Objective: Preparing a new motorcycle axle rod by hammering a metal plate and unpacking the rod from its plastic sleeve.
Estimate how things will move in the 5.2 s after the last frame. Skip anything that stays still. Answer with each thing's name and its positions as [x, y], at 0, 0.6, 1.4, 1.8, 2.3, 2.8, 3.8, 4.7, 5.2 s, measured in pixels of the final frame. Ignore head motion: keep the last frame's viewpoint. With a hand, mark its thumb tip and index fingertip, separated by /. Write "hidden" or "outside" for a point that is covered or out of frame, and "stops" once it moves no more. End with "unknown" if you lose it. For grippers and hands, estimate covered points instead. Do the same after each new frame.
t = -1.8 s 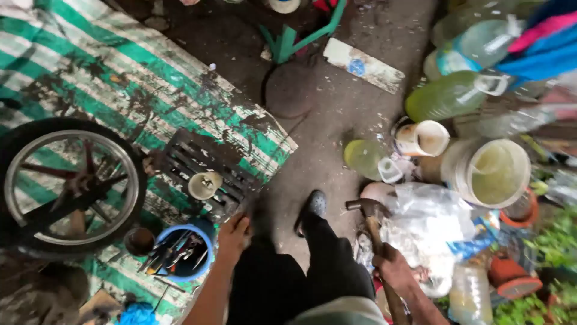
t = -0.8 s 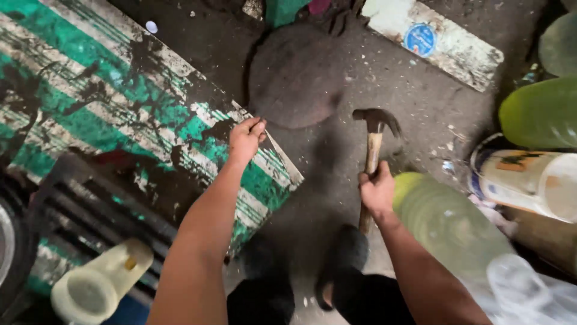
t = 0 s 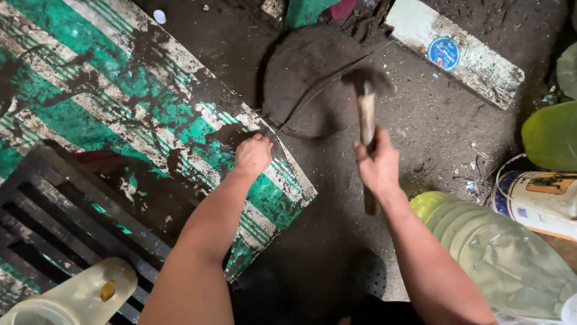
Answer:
claw hammer with wooden handle: [367, 126] [355, 116] [335, 126] [355, 111] [338, 141] [339, 144] [361, 108] [343, 121] [361, 154]
thin dark rusty metal rod: [323, 79] [311, 88] [327, 81] [321, 88] [323, 88] [320, 88] [323, 90] stops
left hand: [271, 145]/[266, 147] [265, 145]/[261, 148] [262, 144]/[256, 147] [262, 145]/[256, 147] [264, 144]/[257, 146] [261, 153]/[259, 153] [265, 148]/[263, 152] [264, 145]/[262, 146] [264, 140]/[267, 146]
right hand: [352, 144]/[365, 133] [346, 134]/[358, 127] [331, 143]/[343, 137] [344, 131]/[358, 124] [329, 157]/[340, 152] [331, 156]/[340, 150] [354, 125]/[362, 118] [335, 142]/[347, 137] [348, 165]/[350, 164]

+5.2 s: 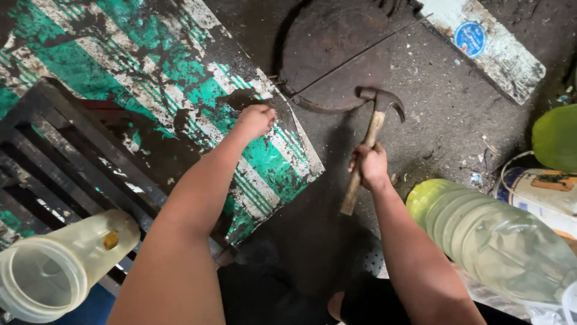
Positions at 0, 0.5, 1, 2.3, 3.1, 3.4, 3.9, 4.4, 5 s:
claw hammer with wooden handle: [371, 137] [371, 139] [379, 122] [348, 125] [551, 314] outside outside outside outside
thin dark rusty metal rod: [343, 64] [342, 61] [340, 69] [319, 73] [353, 130] hidden hidden hidden hidden
left hand: [272, 114]/[275, 121] [271, 112]/[270, 108] [272, 130]/[272, 127] [254, 111]/[257, 121] [92, 122]/[115, 152] unknown
right hand: [357, 147]/[359, 146] [358, 146]/[360, 146] [368, 132]/[368, 132] [340, 130]/[346, 130] [529, 303]/[516, 256] outside outside unknown

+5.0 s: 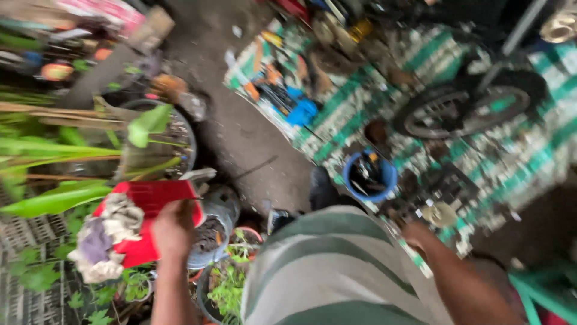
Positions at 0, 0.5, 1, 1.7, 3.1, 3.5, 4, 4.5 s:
claw hammer with wooden handle: [401, 226] [374, 158] outside hidden hidden hidden hidden hidden
thin dark rusty metal rod: [236, 177] [223, 123] [218, 52] hidden [282, 87] [278, 70] [276, 65] [287, 91]
new rod in clear plastic sleeve: hidden [234, 64] [234, 64] [234, 64] [242, 72] [239, 72] [234, 66] [209, 38]
left hand: [194, 201]/[192, 207] [183, 139]/[180, 143] [183, 61]/[181, 66] [205, 64]/[205, 70] [248, 82]/[247, 86] [247, 86]/[246, 90] [238, 76]/[237, 76] [196, 27]/[200, 33]
right hand: [396, 239]/[406, 241] [377, 193]/[379, 199] outside unknown

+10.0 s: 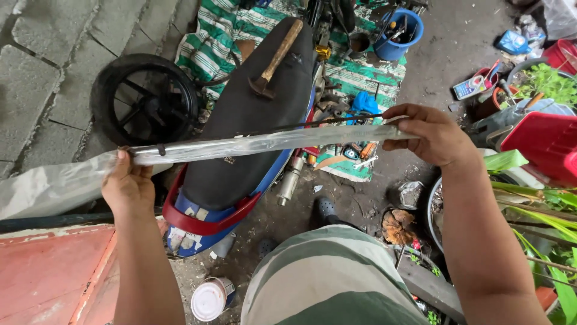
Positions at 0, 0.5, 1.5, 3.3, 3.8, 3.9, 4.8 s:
thin dark rusty metal rod: [261, 133] [267, 139] [254, 134] [227, 161] [259, 143] [251, 148] [241, 149]
new rod in clear plastic sleeve: [248, 145] [249, 150] [239, 147] [222, 176] [249, 158] [239, 162] [226, 164]
left hand: [126, 151]/[125, 152] [125, 164]/[127, 165] [109, 170]/[110, 166] [109, 235]/[118, 200] [88, 243]/[84, 211] [85, 240]/[79, 211] [89, 215]/[88, 198]
right hand: [401, 122]/[387, 114] [417, 136]/[382, 106] [398, 118]/[370, 104] unknown

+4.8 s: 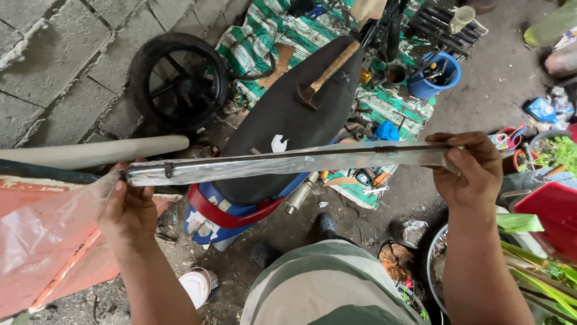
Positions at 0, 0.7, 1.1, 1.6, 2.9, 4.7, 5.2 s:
thin dark rusty metal rod: [288, 154] [281, 162] [276, 162] [267, 162] [259, 170] [284, 153] [280, 160]
new rod in clear plastic sleeve: [270, 165] [265, 172] [261, 171] [252, 172] [244, 180] [275, 165] [265, 171]
left hand: [122, 183]/[124, 165] [118, 191]/[118, 175] [110, 197]/[113, 183] [102, 201]/[99, 189] [103, 219]/[102, 209] [139, 222]/[139, 191] [124, 207]/[121, 189]
right hand: [452, 154]/[453, 143] [442, 159]/[445, 149] [447, 159]/[435, 142] [425, 149]/[415, 136] [413, 139]/[410, 130] [405, 115]/[407, 113] [411, 141]/[421, 135]

